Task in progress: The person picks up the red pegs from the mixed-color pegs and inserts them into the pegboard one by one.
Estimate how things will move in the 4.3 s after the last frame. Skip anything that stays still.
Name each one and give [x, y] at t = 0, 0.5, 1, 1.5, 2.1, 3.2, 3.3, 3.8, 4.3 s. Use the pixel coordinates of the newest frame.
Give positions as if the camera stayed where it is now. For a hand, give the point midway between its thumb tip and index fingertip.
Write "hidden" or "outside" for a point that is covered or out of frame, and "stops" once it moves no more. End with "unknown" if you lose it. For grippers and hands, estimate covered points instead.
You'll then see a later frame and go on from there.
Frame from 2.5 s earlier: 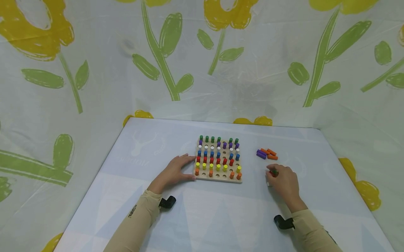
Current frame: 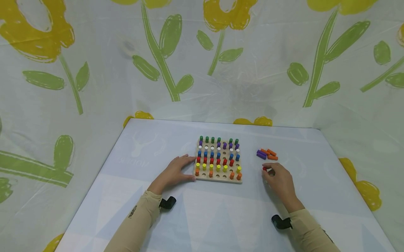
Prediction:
red wooden peg: [266, 169] [267, 169] [266, 168] [263, 168] [258, 166] [249, 164] [248, 164] [246, 163] [242, 162]
right hand: [263, 170] [263, 170] [264, 169] [262, 168] [257, 166] [248, 163] [248, 163] [245, 162] [242, 161]

